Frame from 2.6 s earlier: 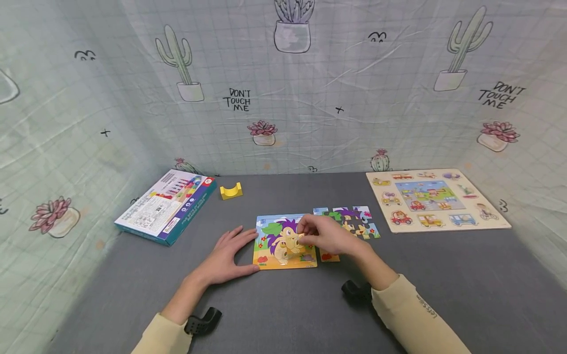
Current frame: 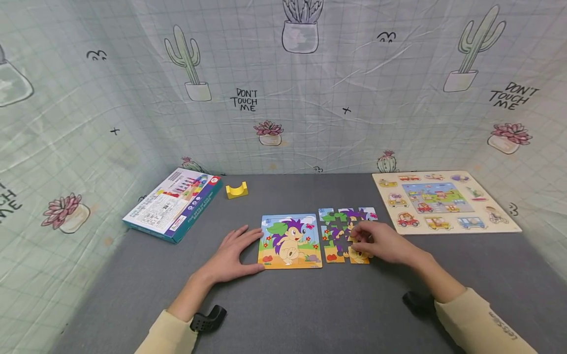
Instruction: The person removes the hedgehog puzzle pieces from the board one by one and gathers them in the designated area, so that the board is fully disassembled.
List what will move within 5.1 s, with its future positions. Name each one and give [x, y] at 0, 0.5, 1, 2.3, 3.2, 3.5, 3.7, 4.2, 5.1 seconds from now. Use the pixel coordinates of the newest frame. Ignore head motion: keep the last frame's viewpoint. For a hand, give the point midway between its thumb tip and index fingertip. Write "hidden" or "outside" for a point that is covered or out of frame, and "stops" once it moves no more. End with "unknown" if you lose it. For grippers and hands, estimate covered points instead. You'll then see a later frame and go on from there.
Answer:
orange and green corner jigsaw piece: [312, 259] [312, 259] [312, 259] [311, 259] [310, 254] [312, 252] [323, 244] [351, 244] [384, 254]
right hand: [351, 244] [325, 240] [306, 243] [304, 249] [304, 243] [310, 239] [320, 233] [347, 232] [380, 242]

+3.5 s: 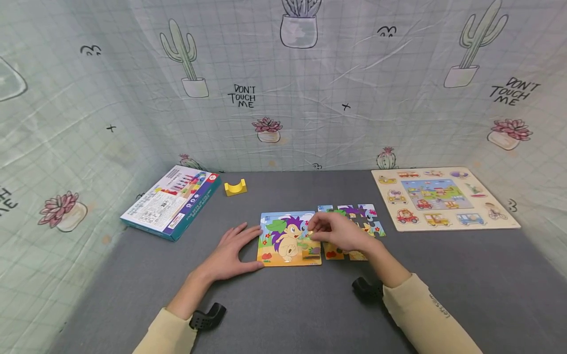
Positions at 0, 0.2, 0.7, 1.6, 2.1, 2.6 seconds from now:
orange and green corner jigsaw piece: [311, 249] [322, 241] [350, 241] [384, 251] [383, 252] hidden
right hand: [309, 236] [319, 230] [346, 229] [380, 239] [377, 240] unknown

